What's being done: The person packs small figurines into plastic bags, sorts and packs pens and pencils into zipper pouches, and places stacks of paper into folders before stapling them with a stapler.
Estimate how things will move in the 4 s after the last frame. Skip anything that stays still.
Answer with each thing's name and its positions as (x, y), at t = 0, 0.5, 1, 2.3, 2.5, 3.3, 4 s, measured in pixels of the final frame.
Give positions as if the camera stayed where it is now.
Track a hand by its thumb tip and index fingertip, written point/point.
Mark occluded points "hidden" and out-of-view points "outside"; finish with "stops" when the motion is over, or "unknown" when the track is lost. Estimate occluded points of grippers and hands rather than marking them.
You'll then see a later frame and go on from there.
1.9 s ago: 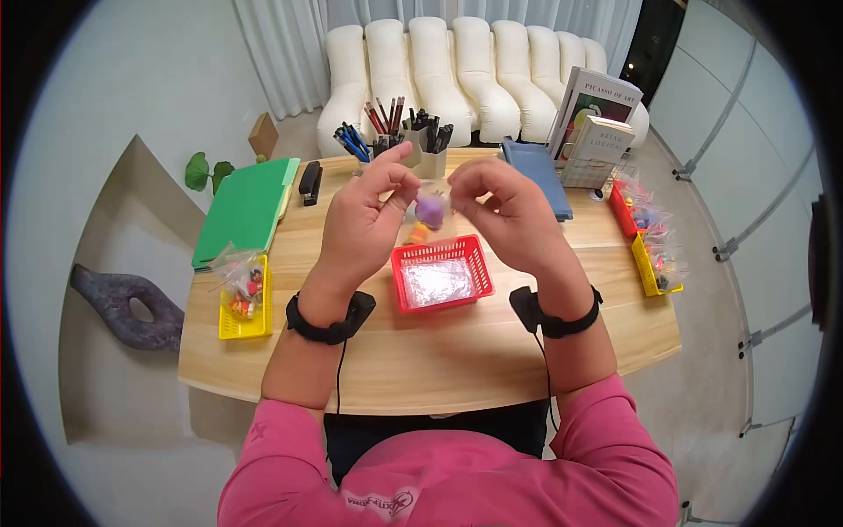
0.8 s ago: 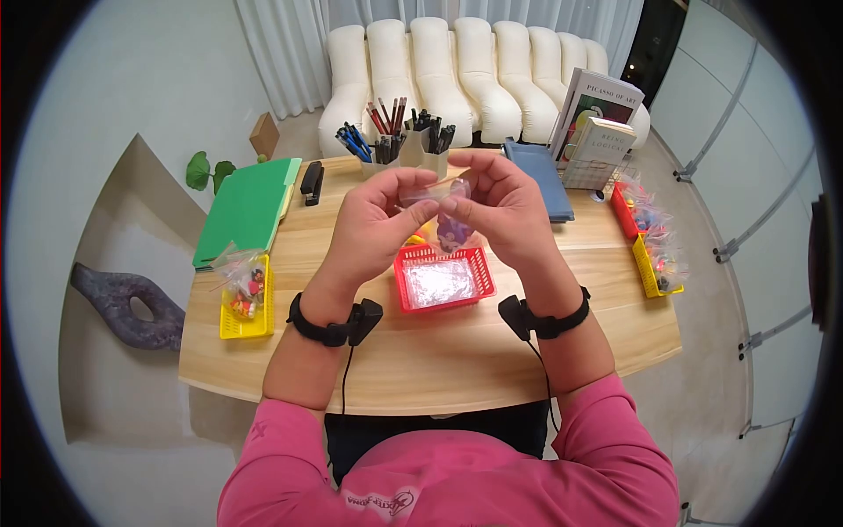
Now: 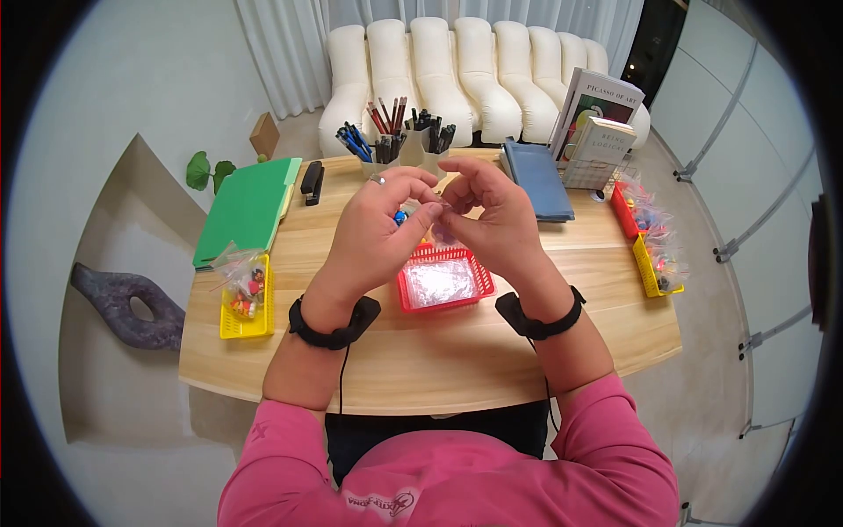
purple figurine: (444, 231) (445, 229) (438, 227) (238, 314) stops
small clear plastic bag: (444, 223) (445, 215) (432, 215) (230, 296) (231, 297) stops
small clear plastic bag: hidden hidden hidden hidden hidden (446, 277) (435, 201)
left hand: (434, 209)/(430, 202) (430, 208)/(427, 200) (418, 184)/(419, 182) (211, 301)/(205, 290) (238, 279)/(233, 264) (430, 278)/(438, 259) (420, 203)/(421, 202)
right hand: (438, 211)/(443, 169) (447, 206)/(442, 174) (450, 194)/(446, 192) (472, 197)/(468, 192) (472, 198)/(468, 193) (460, 214)/(459, 202) (454, 192)/(449, 169)

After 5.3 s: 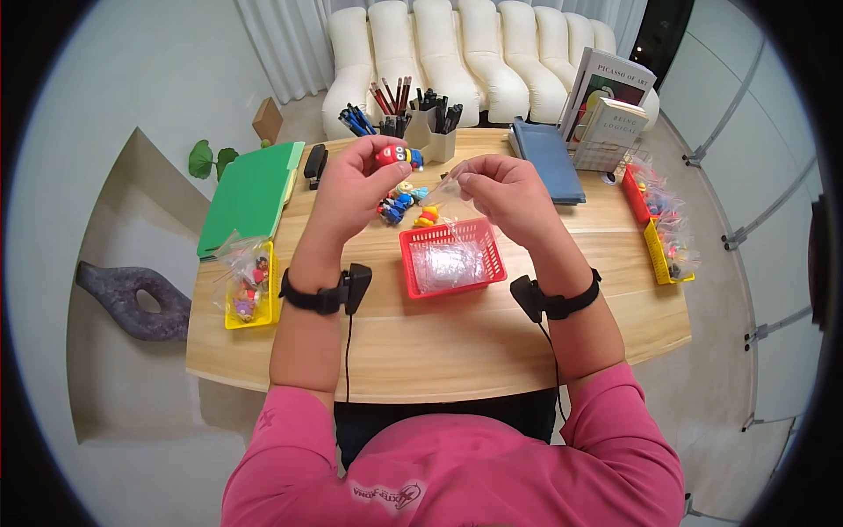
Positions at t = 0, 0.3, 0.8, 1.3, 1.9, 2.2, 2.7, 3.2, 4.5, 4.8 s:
minion figurine with red cap: (399, 158) (422, 178) (414, 179) (427, 172) (437, 186) (438, 193) (441, 184) hidden (235, 289) (249, 302)
small clear plastic bag: (448, 194) (460, 204) (473, 211) (456, 192) (457, 198) (451, 197) (452, 188) (443, 188) (233, 276) (242, 290)
left hand: (406, 166)/(406, 152) (426, 190)/(435, 161) (415, 193)/(429, 155) (431, 190)/(438, 152) (434, 202)/(451, 161) (439, 213)/(456, 160) (439, 207)/(443, 146) (446, 191)/(432, 151) (217, 274)/(217, 273) (234, 282)/(233, 283)
right hand: (463, 179)/(454, 178) (458, 184)/(450, 186) (457, 190)/(449, 188) (453, 176)/(462, 183) (461, 179)/(459, 191) (463, 170)/(458, 184) (466, 167)/(462, 180) (467, 165)/(462, 179) (491, 168)/(486, 165) (481, 176)/(476, 174)

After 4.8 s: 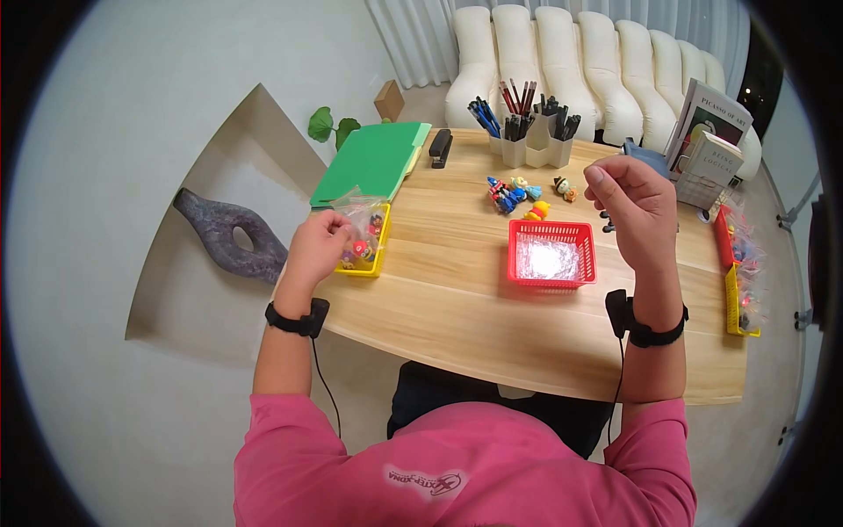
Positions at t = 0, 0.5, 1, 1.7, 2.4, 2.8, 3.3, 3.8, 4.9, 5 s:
red and blue robot figurine: (499, 195) (499, 195) (499, 195) (506, 196) (502, 156) (536, 159) (544, 175) stops
small clear plastic bag: hidden hidden hidden (532, 252) (541, 244) (566, 211) (569, 209) (554, 202) (543, 194) (549, 198)
left hand: (349, 227)/(347, 229) (339, 217)/(332, 217) (361, 218)/(357, 216) (510, 187)/(491, 177) (502, 162)/(493, 151) (523, 151)/(519, 135) (534, 176)/(531, 150) (534, 173)/(534, 146) (532, 167)/(528, 147) (537, 175)/(535, 152)
right hand: (591, 173)/(587, 172) (592, 174)/(590, 177) (586, 178)/(582, 181) (552, 268)/(556, 258) (554, 242)/(554, 231) (560, 212)/(555, 181) (562, 213)/(555, 182) (551, 192)/(542, 193) (563, 167)/(538, 173) (563, 168)/(539, 174)

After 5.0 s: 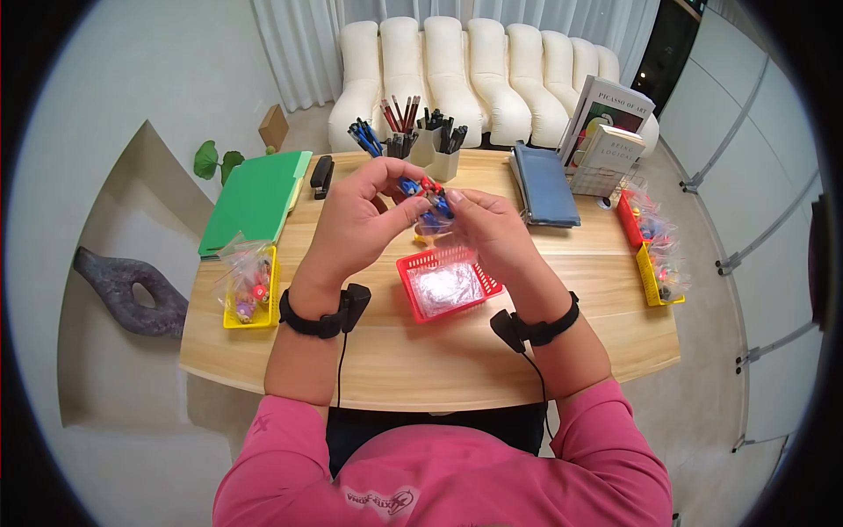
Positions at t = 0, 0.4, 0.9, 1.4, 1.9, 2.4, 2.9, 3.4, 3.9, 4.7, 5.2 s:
red and blue robot figurine: (429, 196) (427, 200) (449, 195) (461, 187) (452, 183) (451, 182) (447, 183) (432, 194) (443, 212) (407, 251) (250, 306)
small clear plastic bag: (439, 224) (438, 224) (458, 223) (456, 215) (443, 212) (438, 214) (440, 211) (429, 206) (444, 204) (416, 235) (245, 293)
left hand: (424, 203)/(420, 178) (427, 200)/(421, 180) (443, 192)/(428, 159) (443, 200)/(437, 194) (429, 189)/(424, 175) (424, 184)/(420, 171) (420, 186)/(423, 173) (406, 174)/(412, 165) (416, 178)/(423, 174) (407, 223)/(411, 223) (236, 292)/(235, 290)
right hand: (451, 190)/(426, 199) (447, 192)/(421, 193) (469, 175)/(444, 170) (484, 176)/(471, 166) (475, 181)/(464, 171) (476, 184)/(471, 166) (469, 188)/(467, 173) (452, 193)/(451, 180) (474, 186)/(474, 183) (454, 208)/(457, 201) (497, 191)/(499, 181)

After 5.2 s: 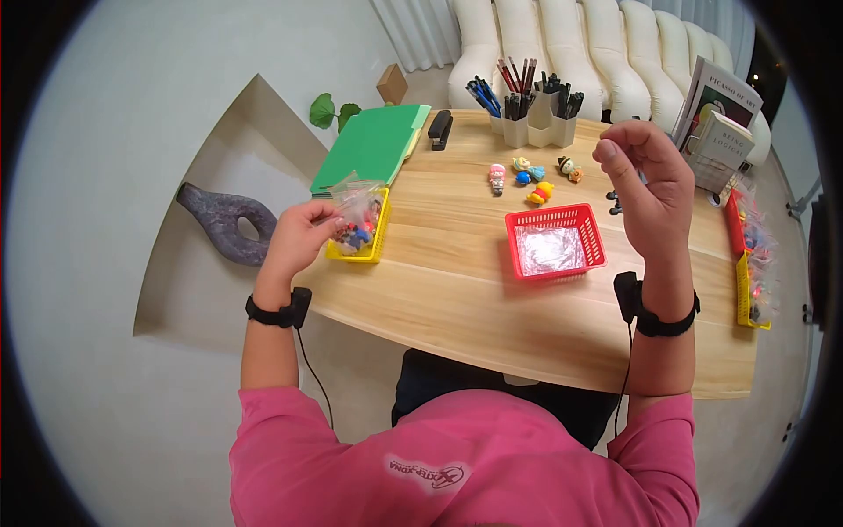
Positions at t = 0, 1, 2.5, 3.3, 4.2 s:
pink and white figurine: (497, 178) (497, 178) (485, 126) (517, 158) (503, 140)
small clear plastic bag: hidden (530, 247) (534, 188) (547, 182) (545, 182)
left hand: (342, 223)/(341, 221) (492, 195)/(486, 183) (511, 129)/(506, 131) (543, 165)/(534, 168) (534, 143)/(530, 151)
right hand: (604, 147)/(607, 138) (548, 257)/(546, 249) (542, 217)/(554, 212) (549, 160)/(555, 173) (555, 172)/(565, 191)

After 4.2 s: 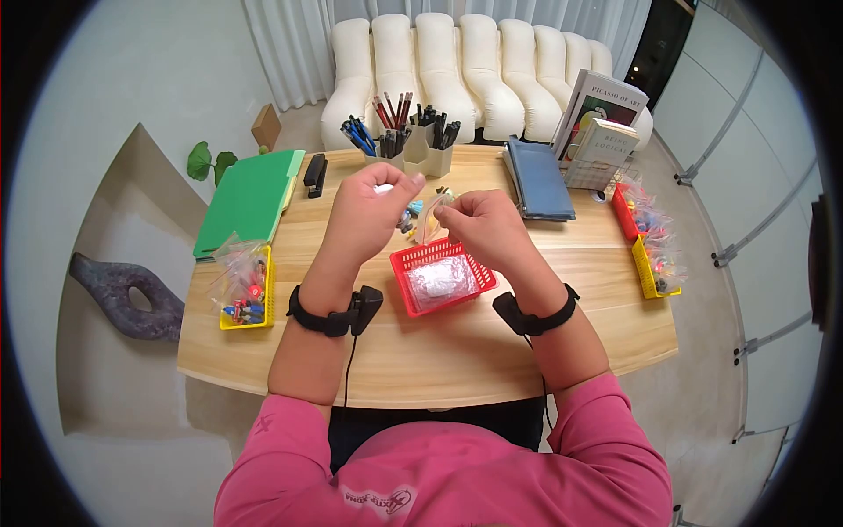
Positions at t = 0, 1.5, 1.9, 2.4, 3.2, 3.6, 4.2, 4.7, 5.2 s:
pink and white figurine: (385, 190) (439, 206) (440, 190) (413, 210) (402, 244) (246, 290) (254, 303) stops
small clear plastic bag: (429, 221) (451, 216) (442, 200) (421, 205) (396, 235) (239, 282) (245, 294) stops
left hand: (416, 185)/(411, 194) (442, 223)/(430, 178) (439, 202)/(435, 195) (410, 180)/(411, 178) (385, 218)/(380, 211) (225, 277)/(224, 278) (256, 306)/(244, 295) (265, 300)/(251, 296) (406, 223)/(399, 218)
right hand: (439, 210)/(450, 225) (453, 189)/(445, 205) (461, 179)/(452, 194) (454, 179)/(459, 172) (451, 198)/(452, 194) (471, 188)/(470, 184) (468, 193)/(466, 191) (452, 216)/(454, 215) (442, 288)/(431, 280)

